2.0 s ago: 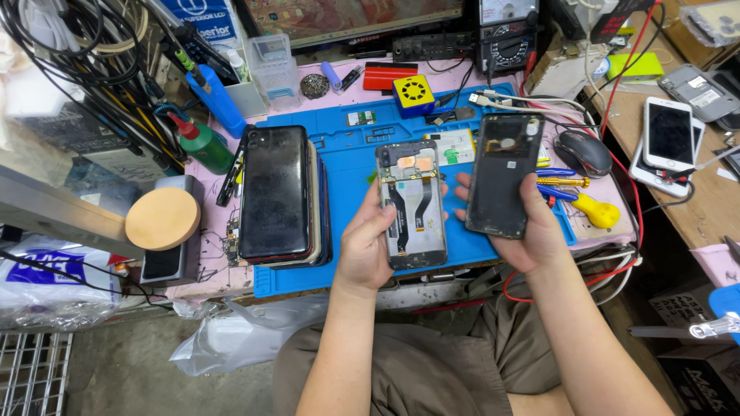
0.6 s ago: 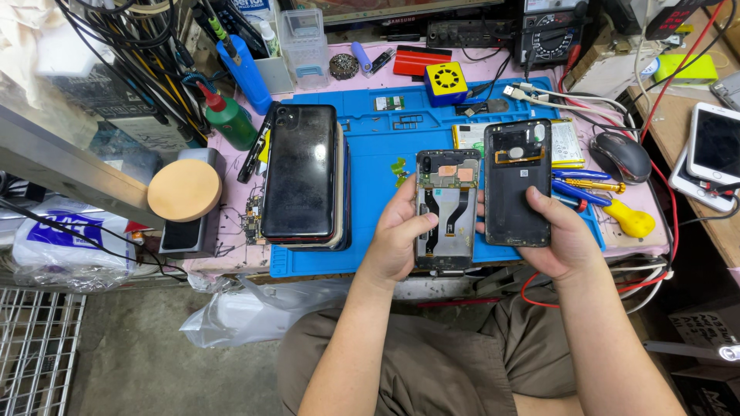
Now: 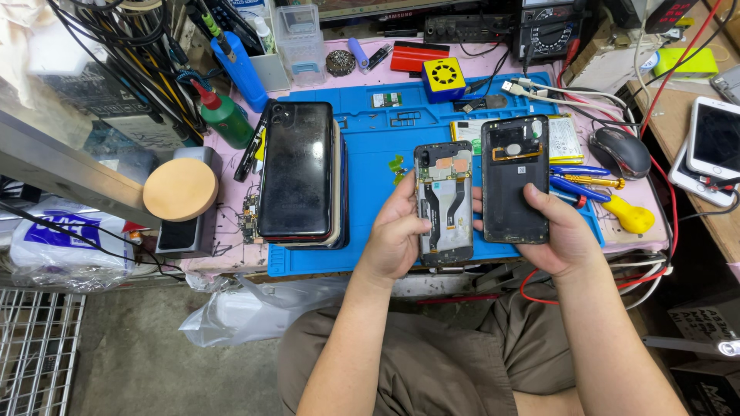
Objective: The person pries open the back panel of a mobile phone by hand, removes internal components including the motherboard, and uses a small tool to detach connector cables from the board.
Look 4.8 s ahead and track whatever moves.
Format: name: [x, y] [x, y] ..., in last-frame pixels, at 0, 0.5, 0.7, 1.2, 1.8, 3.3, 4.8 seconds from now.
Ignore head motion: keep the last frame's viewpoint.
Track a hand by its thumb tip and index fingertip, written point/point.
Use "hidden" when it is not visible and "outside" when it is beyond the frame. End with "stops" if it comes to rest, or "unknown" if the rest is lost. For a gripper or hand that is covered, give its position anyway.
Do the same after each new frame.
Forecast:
opened phone body with black flex cables: [445, 203] [441, 200] [441, 201] [443, 203] [442, 203] [460, 224] [467, 233]
black Samsung back cover: [515, 179] [515, 179] [515, 180] [516, 180] [516, 181] [494, 190] [491, 191]
phone motherboard with copper patches: [445, 168] [441, 163] [441, 164] [443, 165] [443, 167] [465, 187] [457, 194]
small black camera bracket: [430, 154] [426, 152] [426, 153] [428, 155] [426, 156] [450, 176] hidden
left hand: [429, 224]/[449, 160] [407, 188]/[431, 159] [408, 191]/[430, 159] [417, 209]/[432, 160] [422, 209]/[431, 158] [456, 199]/[447, 163] [458, 211]/[444, 173]
right hand: [533, 187]/[492, 173] [532, 186]/[491, 173] [532, 187]/[490, 174] [533, 186]/[491, 174] [534, 190]/[492, 177] [476, 233]/[473, 196] [479, 232]/[473, 200]

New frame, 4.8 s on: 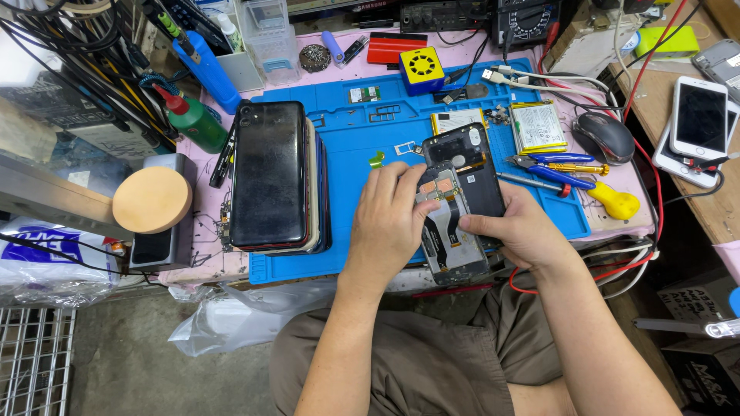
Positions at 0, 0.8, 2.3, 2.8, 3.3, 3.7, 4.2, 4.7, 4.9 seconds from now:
opened phone body with black flex cables: [449, 225] [449, 220] [449, 221] [449, 223] [449, 225] [451, 221] [440, 211] stops
black Samsung back cover: [472, 181] [479, 177] [479, 177] [478, 179] [481, 177] [485, 175] [489, 173] [514, 191] [509, 185]
phone motherboard with copper patches: [437, 186] [439, 181] [439, 182] [438, 186] [438, 185] [442, 183] [433, 171] [439, 173] [441, 175]
small black camera bracket: hidden [417, 177] [410, 175] [420, 184] [380, 173] hidden hidden hidden hidden
left hand: [438, 204]/[421, 166] [421, 191]/[401, 184] [403, 190]/[400, 168] [410, 190]/[407, 179] [379, 184]/[376, 174] [381, 195]/[374, 186] [430, 207]/[396, 148] [424, 202]/[405, 181] [427, 206]/[407, 183]
right hand: [461, 224]/[455, 191] [465, 220]/[461, 185] [468, 222]/[462, 186] [466, 226]/[460, 191] [469, 223]/[464, 188] [471, 220]/[467, 187] [483, 197]/[477, 176] [518, 197]/[535, 162] [473, 203]/[480, 176]

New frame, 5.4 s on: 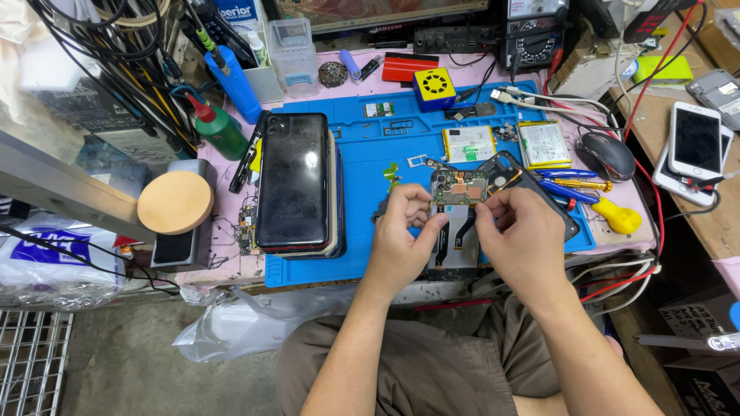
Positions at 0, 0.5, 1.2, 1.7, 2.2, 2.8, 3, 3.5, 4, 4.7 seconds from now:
phone motherboard with copper patches: [458, 188] [457, 192] [462, 192] [461, 195] [468, 222] [467, 239] [467, 239] [460, 236] [451, 234] [456, 239]
left hand: [444, 217]/[427, 197] [445, 219]/[424, 198] [447, 222]/[427, 201] [446, 220]/[423, 187] [444, 222]/[428, 182] [442, 226]/[443, 215] [443, 227]/[443, 214] [437, 222]/[436, 197] [433, 219]/[429, 193] [433, 221]/[414, 196]
right hand: [480, 207]/[492, 207] [480, 206]/[492, 206] [479, 210]/[493, 212] [485, 214]/[494, 205] [486, 225]/[491, 212] [493, 242]/[496, 240] [492, 241]/[495, 241] [487, 237]/[485, 230] [479, 229]/[475, 215] [473, 229]/[480, 217]

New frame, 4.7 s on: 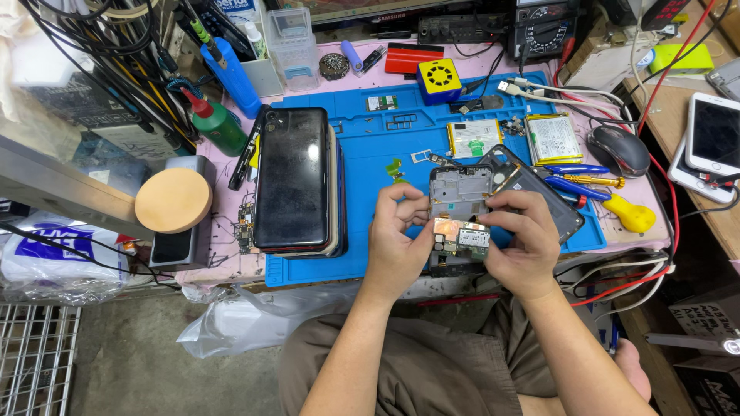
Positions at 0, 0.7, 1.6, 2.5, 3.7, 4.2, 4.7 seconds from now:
opened phone body with black flex cables: [459, 216] [449, 212] [447, 211] [452, 211] [450, 214] [455, 221] [458, 234]
black Samsung back cover: [528, 193] [528, 193] [527, 197] [552, 196] [535, 171] [525, 170] [525, 170]
phone motherboard with copper patches: [460, 238] [449, 229] [450, 225] [455, 225] [452, 225] [459, 229] [473, 204]
left hand: [437, 219]/[416, 194] [428, 209]/[407, 187] [428, 208]/[406, 184] [430, 209]/[409, 185] [432, 210]/[409, 186] [434, 215]/[435, 203] [447, 218]/[447, 212]
right hand: [478, 227]/[486, 215] [541, 204]/[546, 192] [558, 232]/[556, 215] [609, 219]/[544, 203] [525, 216]/[547, 188] [478, 248]/[471, 213] [476, 210]/[487, 200]

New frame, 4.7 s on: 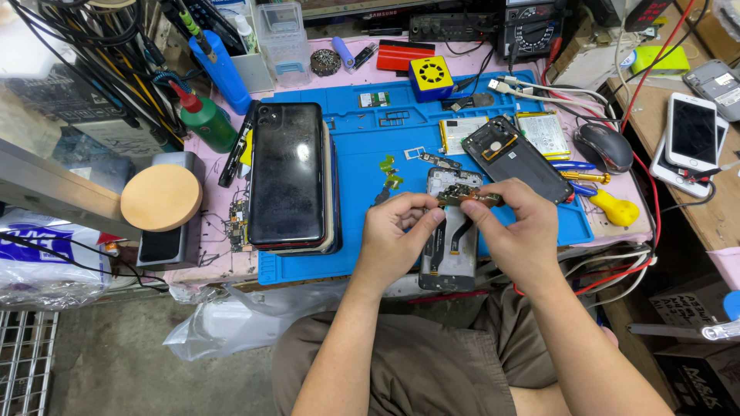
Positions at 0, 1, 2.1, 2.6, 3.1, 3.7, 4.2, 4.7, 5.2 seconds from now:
opened phone body with black flex cables: [451, 229] [446, 224] [413, 201] [412, 196] [417, 201] [425, 201] [414, 214] [430, 212] [436, 208]
black Samsung back cover: [517, 163] [517, 163] [517, 163] [517, 163] [515, 173] [523, 166] [440, 215] [434, 210] [437, 206]
phone motherboard with copper patches: [468, 198] [447, 201] [484, 222] [472, 219] stops
left hand: [440, 213]/[440, 207] [453, 225]/[446, 211] [402, 194]/[403, 191] [411, 197]/[376, 160] [409, 194]/[394, 174] [413, 199]/[375, 149] [400, 191]/[387, 154] [391, 185]/[398, 152] [411, 197]/[394, 153]
right hand: [468, 205]/[479, 195] [449, 208]/[451, 195] [489, 231]/[489, 209] [492, 207]/[500, 187] [527, 202]/[547, 180] [533, 210]/[544, 185] [438, 273]/[441, 218] [429, 275]/[427, 230] [468, 254]/[483, 205]

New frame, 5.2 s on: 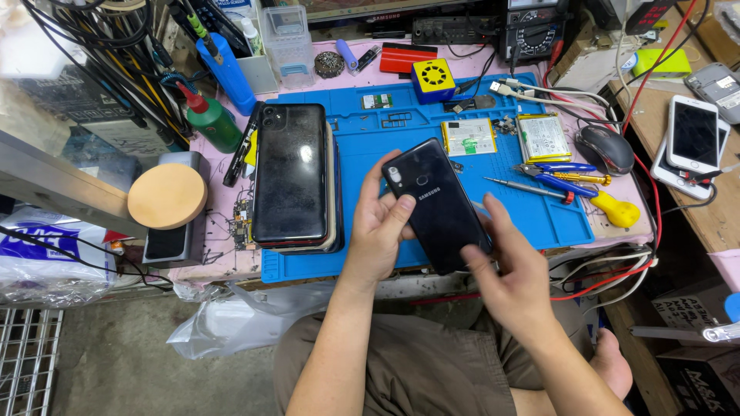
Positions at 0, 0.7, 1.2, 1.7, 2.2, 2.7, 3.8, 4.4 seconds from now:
opened phone body with black flex cables: [436, 208] [464, 264] [463, 262] [558, 293] [577, 315] [573, 305] [564, 280] [553, 276]
black Samsung back cover: [437, 206] [463, 262] [462, 264] [557, 289] [576, 313] [572, 300] [563, 278] [552, 274]
left hand: [412, 197]/[395, 153] [449, 251]/[459, 202] [453, 239]/[456, 233] [520, 306]/[516, 292] [543, 314]/[543, 303] [512, 286]/[513, 275] [495, 269]/[501, 260] [478, 256]/[488, 261]
right hand: [468, 254]/[483, 205] [508, 242]/[500, 218] [492, 249]/[487, 237] [627, 285]/[619, 280] [574, 327]/[569, 304] [615, 305]/[616, 297] [596, 336]/[608, 301] [585, 321]/[586, 292]

